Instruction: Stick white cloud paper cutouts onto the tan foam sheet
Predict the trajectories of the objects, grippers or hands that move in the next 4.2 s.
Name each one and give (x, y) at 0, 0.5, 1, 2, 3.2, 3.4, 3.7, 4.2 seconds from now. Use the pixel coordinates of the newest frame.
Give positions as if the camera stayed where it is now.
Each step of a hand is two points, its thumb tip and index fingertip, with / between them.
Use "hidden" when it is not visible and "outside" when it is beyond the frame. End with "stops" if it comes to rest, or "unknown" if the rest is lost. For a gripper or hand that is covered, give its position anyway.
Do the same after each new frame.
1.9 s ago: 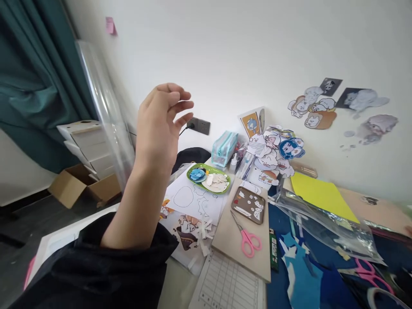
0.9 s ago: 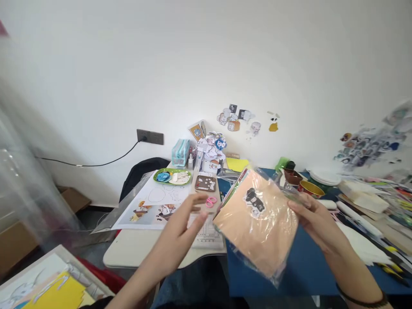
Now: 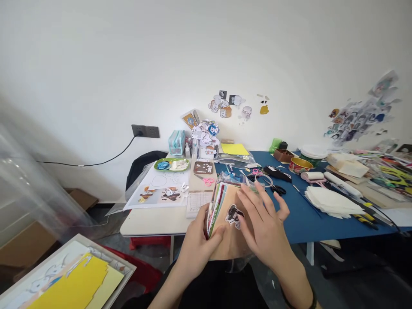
clear plastic bag of colored foam sheets: (230, 223) (223, 218) (223, 221) (214, 237) (213, 225) (212, 225) (231, 219) (263, 208)
left hand: (223, 223)/(219, 205) (217, 229)/(210, 206) (216, 232)/(210, 208) (206, 200)/(208, 199) (190, 199)/(196, 197) unknown
right hand: (241, 216)/(235, 194) (238, 216)/(238, 214) (236, 222)/(246, 228) (233, 242)/(241, 250) (260, 207)/(264, 215) (269, 197)/(268, 206) (278, 161)/(278, 175) (260, 146)/(258, 154)

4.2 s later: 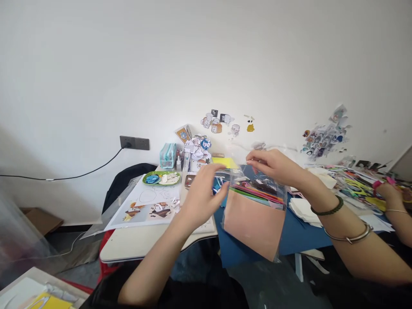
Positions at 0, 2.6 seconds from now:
clear plastic bag of colored foam sheets: (255, 219) (251, 203)
yellow foam sheet: (224, 162) (325, 100)
left hand: (227, 182)/(228, 167) (272, 168)/(266, 170)
right hand: (250, 162)/(249, 169) (361, 54)/(357, 54)

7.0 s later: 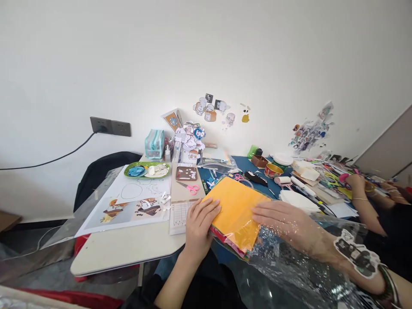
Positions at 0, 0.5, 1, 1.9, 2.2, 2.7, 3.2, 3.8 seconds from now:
clear plastic bag of colored foam sheets: (234, 215) (233, 215) (221, 217) (217, 218) (218, 218) (221, 220) (224, 220) (207, 206)
left hand: (213, 218)/(222, 209) (210, 218)/(220, 209) (199, 224)/(208, 213) (195, 223)/(203, 214) (194, 222)/(204, 213) (204, 234)/(213, 215) (236, 254)/(224, 219) (215, 216)/(215, 222)
right hand: (270, 226)/(252, 221) (259, 224)/(245, 218) (245, 219)/(235, 215) (236, 244)/(223, 237) (238, 241)/(226, 232) (255, 234)/(244, 227) (228, 171)/(224, 172) (180, 176)/(179, 177)

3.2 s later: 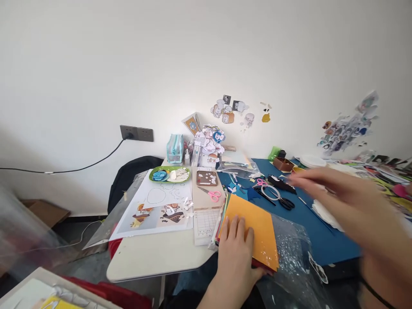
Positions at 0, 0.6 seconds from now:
clear plastic bag of colored foam sheets: (252, 232) (233, 214)
left hand: (271, 274)/(253, 231) (243, 227)/(242, 233)
right hand: (262, 179)/(256, 179) (200, 179)/(200, 180)

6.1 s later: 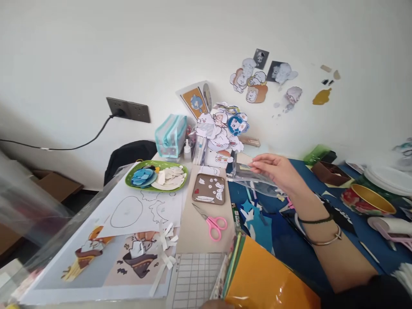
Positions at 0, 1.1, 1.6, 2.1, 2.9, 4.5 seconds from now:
clear plastic bag of colored foam sheets: hidden hidden hidden (290, 282) (298, 306) (284, 275)
right hand: (256, 164)/(254, 161) (280, 164)/(278, 165) (280, 165)/(280, 167) (291, 161)/(290, 159) (264, 249)/(265, 246) (298, 160)/(296, 159)

